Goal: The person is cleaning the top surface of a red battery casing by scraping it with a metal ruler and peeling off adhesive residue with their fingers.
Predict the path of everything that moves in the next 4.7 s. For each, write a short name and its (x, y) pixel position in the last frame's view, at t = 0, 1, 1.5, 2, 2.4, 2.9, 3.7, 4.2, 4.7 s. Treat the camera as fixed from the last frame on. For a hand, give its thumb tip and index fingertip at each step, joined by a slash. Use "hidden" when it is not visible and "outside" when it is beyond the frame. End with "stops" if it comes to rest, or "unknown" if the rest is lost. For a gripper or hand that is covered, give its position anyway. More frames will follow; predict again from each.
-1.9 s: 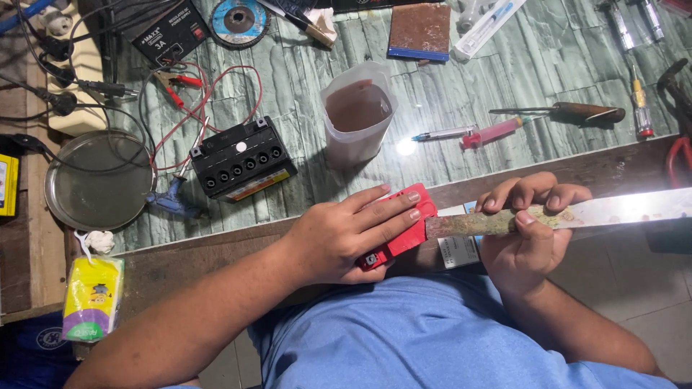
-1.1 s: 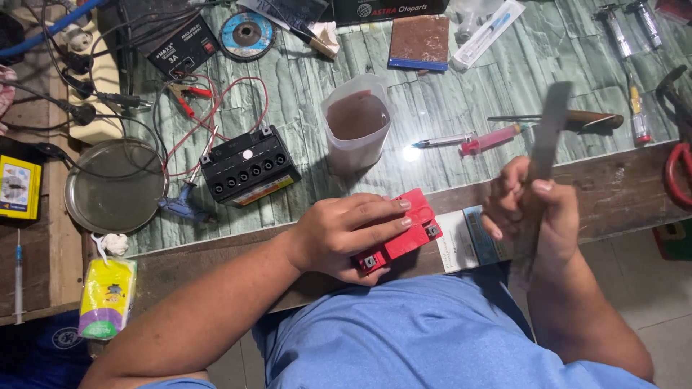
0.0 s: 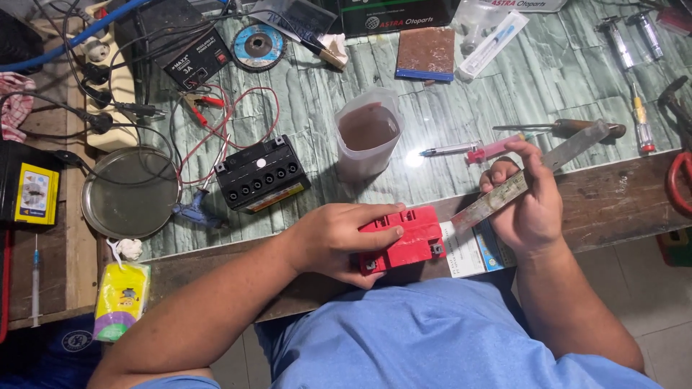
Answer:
long metal ruler: (527, 179) (531, 140) (475, 137) (545, 165) (538, 211) (553, 206) (566, 212) (562, 209) (537, 263)
left hand: (382, 277)/(403, 237) (377, 274)/(401, 208) stops
right hand: (535, 158)/(515, 145) (481, 170)/(443, 190) (448, 175)/(450, 198) (504, 187)/(474, 207) (480, 225)/(467, 219) (492, 218)/(479, 212) (504, 222)/(476, 215) (535, 224)/(478, 221) (495, 256)/(472, 257)

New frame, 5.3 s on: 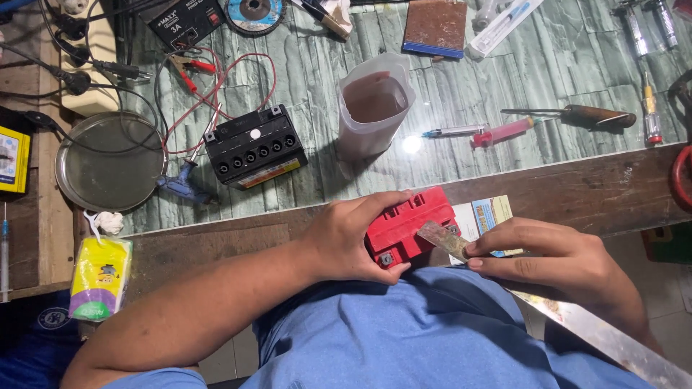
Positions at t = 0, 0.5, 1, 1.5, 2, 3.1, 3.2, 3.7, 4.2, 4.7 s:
long metal ruler: (551, 308) (546, 317) (577, 259) (574, 245) (572, 233) (563, 204) (570, 211) (567, 231) (553, 224) (551, 219)
left hand: (401, 267)/(406, 196) (410, 266)/(407, 197) (409, 268)/(413, 197) (410, 269)/(415, 197) (408, 270)/(415, 199) (411, 272)/(416, 198) (410, 272)/(416, 198) (408, 269)/(415, 198) (409, 272)/(417, 202) (410, 270)/(412, 226)
right hand: (489, 285)/(471, 271) (496, 292)/(473, 279) (503, 265)/(502, 250) (494, 256)/(490, 244) (504, 245)/(490, 237) (497, 214)/(485, 216) (499, 225)/(485, 222) (505, 242)/(487, 243) (488, 235)/(471, 236) (483, 225)/(470, 229)

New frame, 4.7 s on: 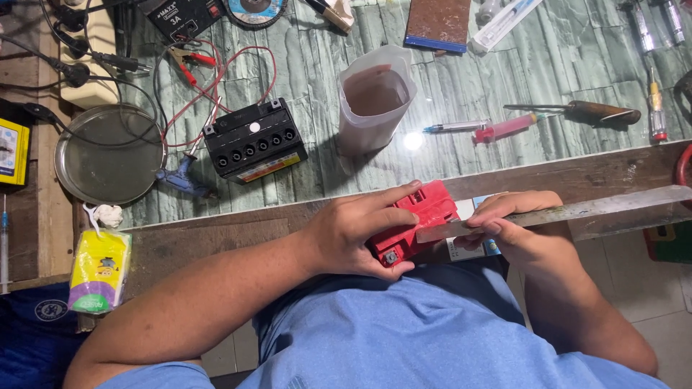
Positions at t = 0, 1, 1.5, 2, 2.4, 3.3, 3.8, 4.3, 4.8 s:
long metal ruler: (554, 214) (557, 242) (542, 272) (522, 267) (516, 264) (520, 246) (504, 243) (499, 240) (513, 234)
left hand: (410, 264)/(413, 221) (413, 263)/(422, 198) (413, 262)/(422, 197) (411, 251)/(421, 194) (412, 251)/(420, 224) (414, 274)/(411, 167) (412, 271)/(409, 165) (411, 269)/(406, 159) (402, 271)/(418, 166)
right hand: (484, 220)/(471, 224) (472, 249)/(467, 239) (469, 264)/(465, 249) (456, 270)/(461, 231) (532, 241)/(507, 224) (473, 255)/(439, 227) (469, 243)/(440, 228) (467, 241)/(441, 227) (474, 242)/(444, 221)

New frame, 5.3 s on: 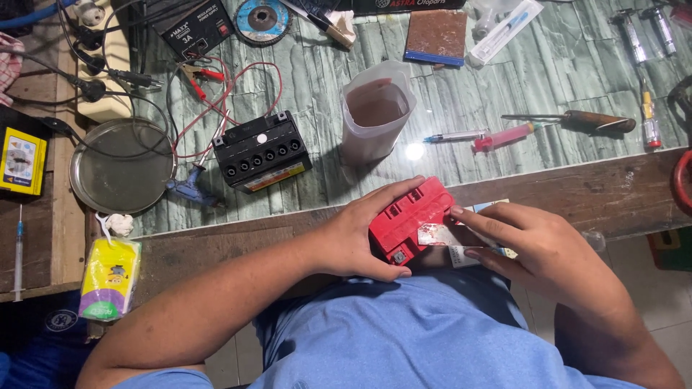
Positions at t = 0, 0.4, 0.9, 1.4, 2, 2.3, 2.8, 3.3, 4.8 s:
long metal ruler: (506, 238) (498, 238) (505, 238) (518, 245) (525, 239) (534, 228) (518, 251) (498, 267) (549, 276)
left hand: (405, 275)/(421, 180) (405, 275)/(420, 181) (406, 275)/(420, 181) (406, 275)/(421, 181) (404, 277)/(420, 180) (406, 275)/(420, 181) (407, 276)/(421, 181) (408, 273)/(419, 182) (432, 275)/(394, 182)
right hand: (468, 252)/(454, 216) (463, 252)/(465, 209) (469, 252)/(462, 209) (478, 255)/(461, 237) (477, 253)/(452, 233) (485, 245)/(442, 225) (465, 258)/(446, 234) (450, 266)/(445, 240) (446, 269)/(467, 248)

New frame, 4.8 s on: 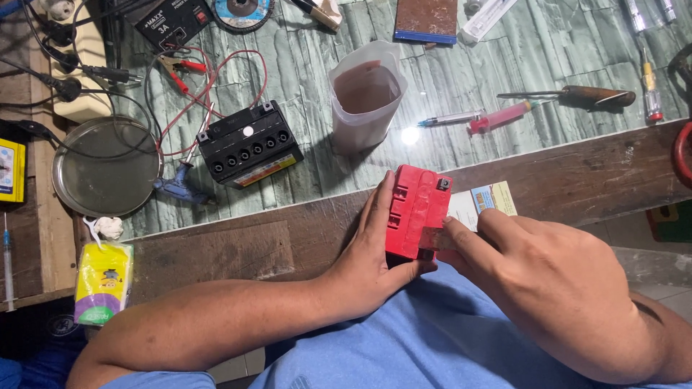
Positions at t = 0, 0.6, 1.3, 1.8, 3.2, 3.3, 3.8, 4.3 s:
long metal ruler: (551, 260) (527, 259) (561, 256) (528, 237) (558, 238) (558, 236) (562, 224) (560, 222)
left hand: (432, 265)/(389, 171) (433, 265)/(389, 171) (426, 269)/(407, 155) (429, 264)/(397, 152) stops
right hand: (446, 258)/(467, 235) (451, 259)/(457, 231) (457, 257)/(467, 233) (453, 249)/(464, 226) (454, 251)/(472, 228) (453, 250)/(476, 230) (462, 240)/(473, 213) (454, 239)/(476, 219)

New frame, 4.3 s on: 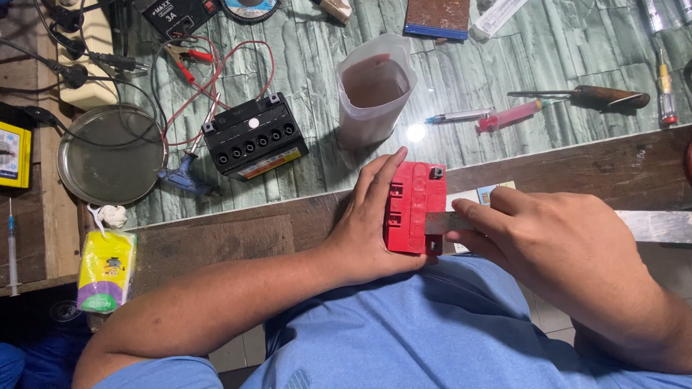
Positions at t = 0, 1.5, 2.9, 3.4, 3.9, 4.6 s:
long metal ruler: (568, 225) (569, 213) (547, 203) (565, 203) (569, 204) (532, 208)
left hand: (427, 259)/(402, 150) (432, 261)/(402, 150) (434, 265)/(402, 147) (434, 262)/(401, 147) (434, 262)/(404, 150) (432, 265)/(414, 159)
right hand: (458, 238)/(481, 219) (453, 227)/(473, 204) (471, 221)/(459, 194) (483, 219)/(471, 194) (476, 221)/(463, 194) (481, 220)/(459, 196)

